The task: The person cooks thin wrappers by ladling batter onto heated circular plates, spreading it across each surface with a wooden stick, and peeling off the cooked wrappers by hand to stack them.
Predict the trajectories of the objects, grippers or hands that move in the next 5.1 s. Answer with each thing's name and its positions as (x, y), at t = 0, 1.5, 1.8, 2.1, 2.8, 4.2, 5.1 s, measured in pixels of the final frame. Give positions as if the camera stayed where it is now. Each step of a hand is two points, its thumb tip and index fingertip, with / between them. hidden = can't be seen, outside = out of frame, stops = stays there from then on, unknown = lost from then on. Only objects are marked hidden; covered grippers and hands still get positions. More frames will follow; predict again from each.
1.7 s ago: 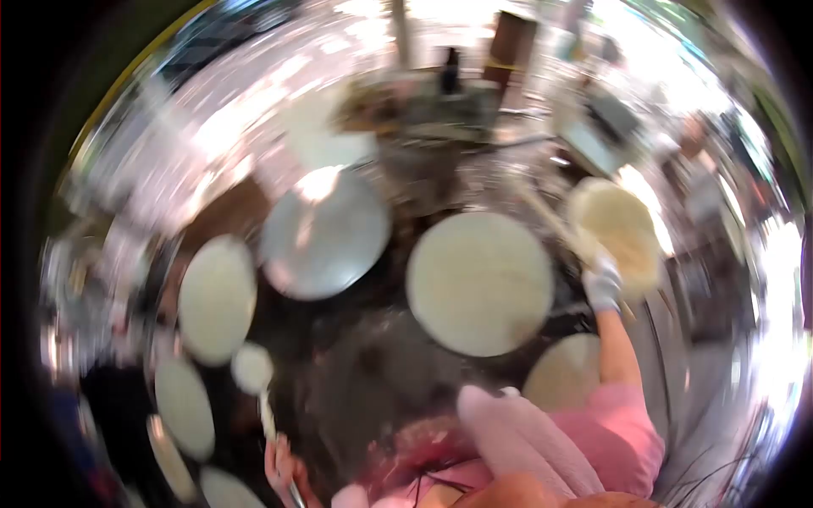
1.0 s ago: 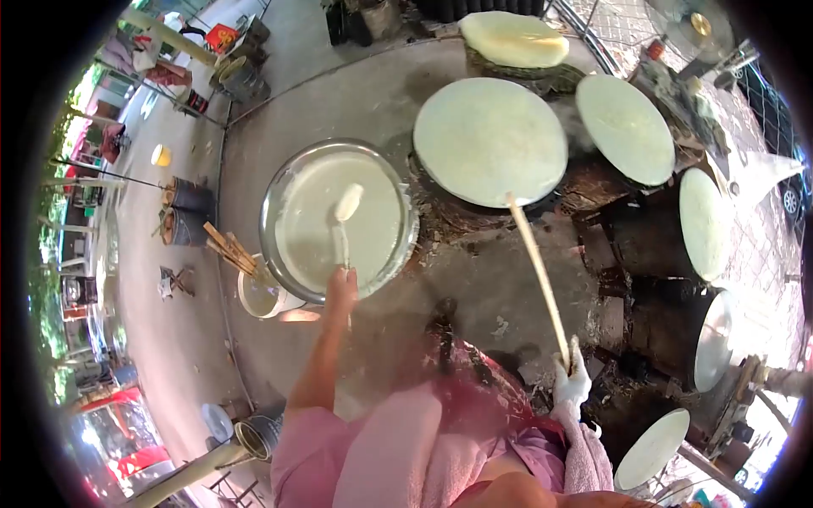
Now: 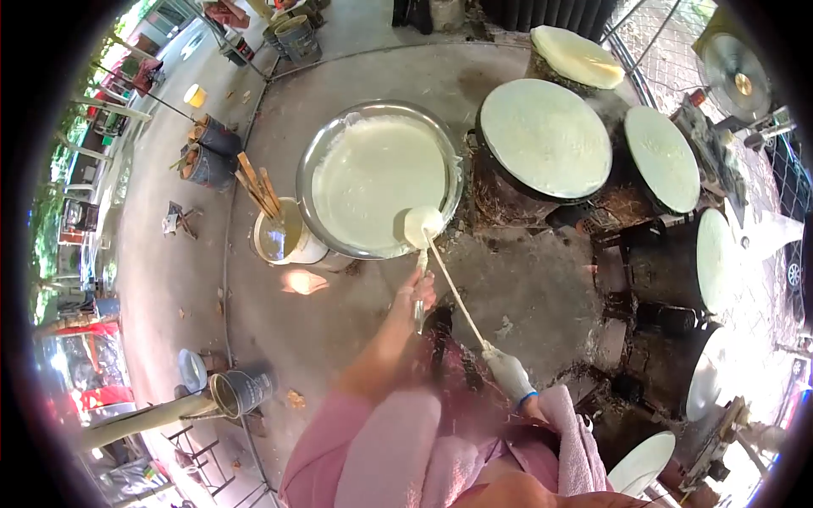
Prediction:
metal ladle: (423, 248) (732, 401) (730, 411) (729, 384) (753, 332) (745, 324) (736, 314)
flat wooden stick: (455, 295) (663, 441) (711, 432) (705, 413) (714, 411) (718, 385) (724, 393)
left hand: (416, 267)/(427, 276) (729, 389)/(723, 396) (727, 407)/(721, 409) (722, 382)/(722, 376) (744, 334)/(742, 330) (735, 336)/(732, 336) (726, 325)/(721, 324)
right hand: (486, 356)/(489, 349) (634, 453)/(632, 455) (688, 438)/(687, 445) (695, 413)/(689, 416) (704, 415)/(698, 416) (706, 413)/(702, 410) (711, 416)/(709, 412)

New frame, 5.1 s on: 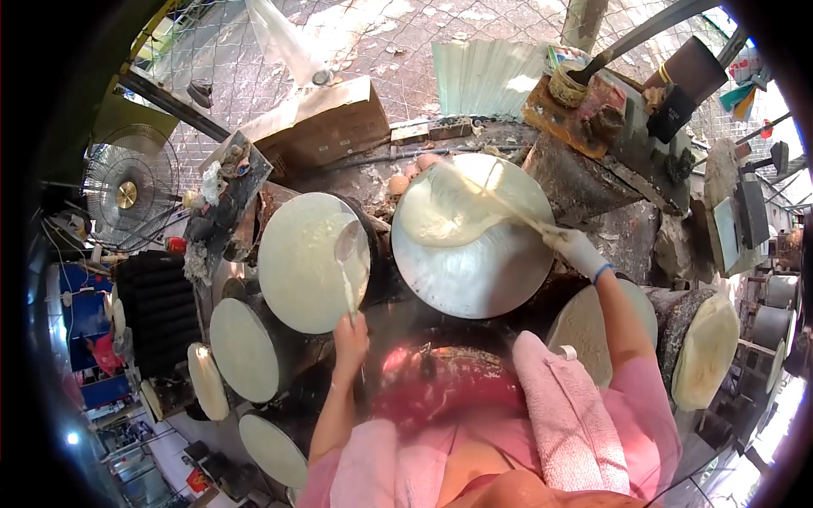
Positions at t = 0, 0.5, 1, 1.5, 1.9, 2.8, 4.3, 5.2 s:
metal ladle: (347, 264) (389, 232) (424, 299) (309, 273) (314, 295) (351, 315) (478, 238) (422, 226)
flat wooden stick: (504, 203) (477, 227) (496, 292) (454, 269) (484, 268) (520, 234) (491, 319) (492, 306)
left hand: (360, 315)/(361, 322) (378, 281)/(369, 279) (387, 343)/(383, 336) (305, 330)/(307, 332) (318, 352)/(319, 355) (358, 373)/(359, 374) (468, 260)/(463, 268) (386, 233)/(393, 253)
right hand: (543, 247)/(537, 238) (535, 259)/(528, 248) (489, 348)/(480, 344) (435, 318)/(439, 324) (478, 327)/(483, 333) (537, 291)/(559, 277) (481, 364)/(484, 352) (467, 368)/(484, 358)

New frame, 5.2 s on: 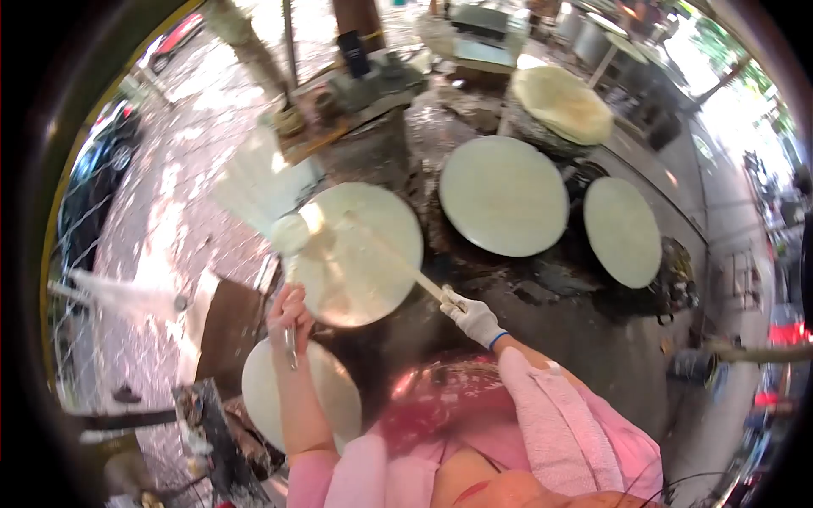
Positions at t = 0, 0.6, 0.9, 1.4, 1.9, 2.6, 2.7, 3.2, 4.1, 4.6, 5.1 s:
metal ladle: (287, 257) (522, 212) (538, 190) (475, 200) (461, 173) (537, 134) (540, 137) (532, 154) (443, 188) (445, 214) (448, 243)
flat wooden stick: (401, 260) (594, 223) (565, 173) (511, 86) outside (543, 116) (547, 118) (567, 163) (554, 184) (518, 181) (541, 176)
thin round wrapper: (503, 196) (503, 196) (503, 195) (504, 185) (587, 104) (563, 105) stops
left hand: (279, 287)/(291, 288) (497, 253)/(520, 252) (535, 238)/(557, 235) (476, 246)/(495, 245) (449, 208)/(472, 219) (541, 159)/(553, 174) (541, 165)/(556, 175) (535, 187)/(524, 185) (464, 239)/(458, 244) (477, 257)/(474, 268) (488, 282)/(489, 290)
right hand: (446, 308)/(448, 292) (615, 275)/(623, 258) (586, 198)/(586, 187) (558, 153)/(555, 139) (610, 48)/(602, 37) (578, 121)/(571, 115) (582, 126)/(574, 118) (592, 209)/(595, 199) (561, 213)/(560, 210) (560, 212)/(553, 214) (570, 185)/(560, 183)

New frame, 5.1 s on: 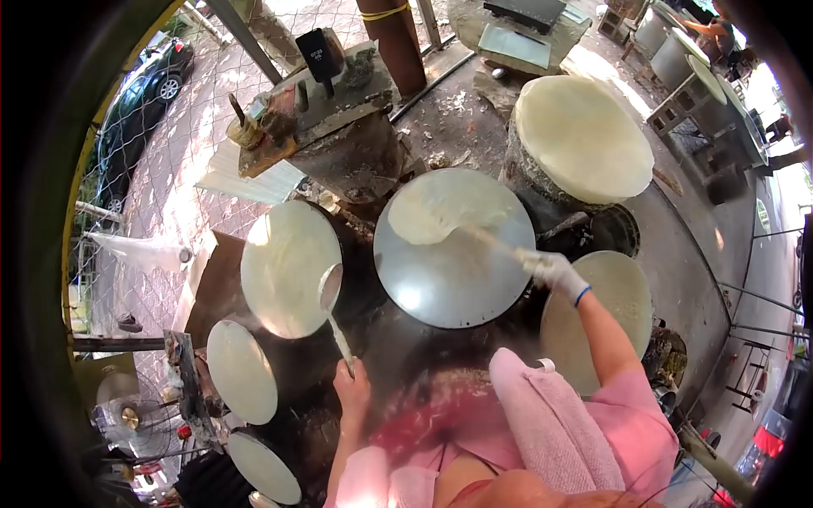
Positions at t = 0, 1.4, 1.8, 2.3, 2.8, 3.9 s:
metal ladle: (333, 311) (420, 324) (312, 317) (316, 337) (347, 358) (389, 332)
flat wooden stick: (493, 243) (485, 293) (416, 289) (464, 274) (499, 253) (518, 299)
left hand: (357, 361)/(358, 367) (403, 377)/(397, 375) (320, 369)/(323, 371) (336, 390)/(338, 394) (376, 408)/(378, 409) (406, 389)/(406, 395)
right hand: (526, 265)/(520, 256) (502, 356)/(495, 352) (410, 327)/(414, 332) (480, 333)/(487, 339) (517, 309)/(521, 314) (528, 338)/(526, 325)

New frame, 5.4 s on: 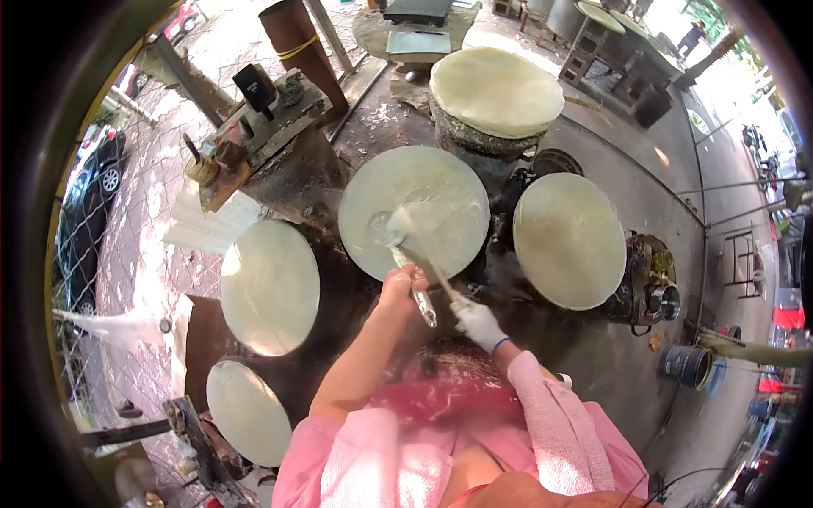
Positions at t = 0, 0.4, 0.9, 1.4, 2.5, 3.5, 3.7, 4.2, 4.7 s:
metal ladle: (395, 248) (357, 270) (277, 477) outside outside outside outside outside outside
flat wooden stick: (431, 260) (425, 254) (330, 370) (272, 472) outside outside outside outside outside
thin round wrapper: outside outside outside outside (309, 505) outside outside stops
left hand: (410, 262)/(413, 267) (361, 331)/(381, 329) (310, 498)/(318, 493) outside outside outside outside outside outside
right hand: (455, 305)/(452, 296) (474, 289)/(473, 275) (397, 379)/(381, 356) (296, 453)/(276, 445) outside outside outside outside outside

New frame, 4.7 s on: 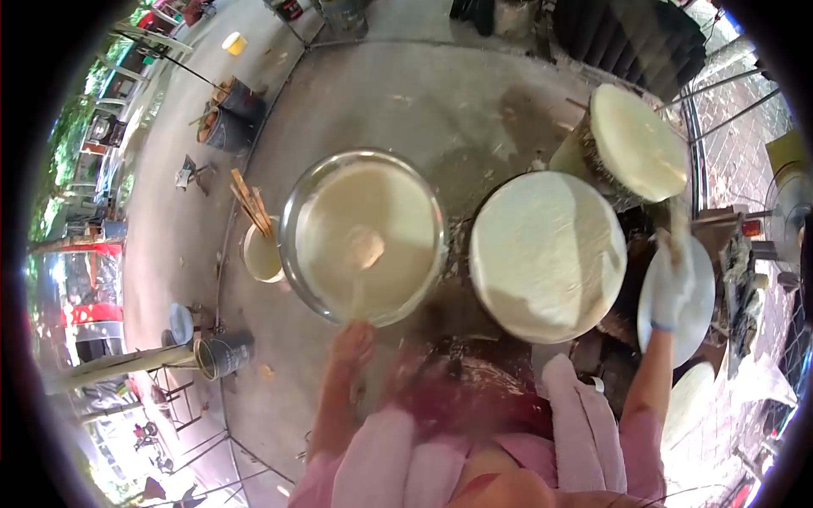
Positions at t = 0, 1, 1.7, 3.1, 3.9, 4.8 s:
metal ladle: (361, 269) (384, 326) (220, 307) (707, 310) (687, 269) (648, 291)
flat wooden stick: (675, 190) (405, 371) (506, 415) (706, 355) (718, 336) (705, 309)
left hand: (360, 321)/(367, 329) (376, 346)/(385, 357) (228, 326)/(250, 334) (691, 333)/(684, 329) (664, 317)/(656, 318) (629, 345)/(623, 350)
right hand: (663, 241)/(666, 230) (417, 434)/(420, 423) (474, 466)/(498, 453) (680, 396)/(683, 391) (697, 373)/(691, 370) (702, 352)/(696, 350)

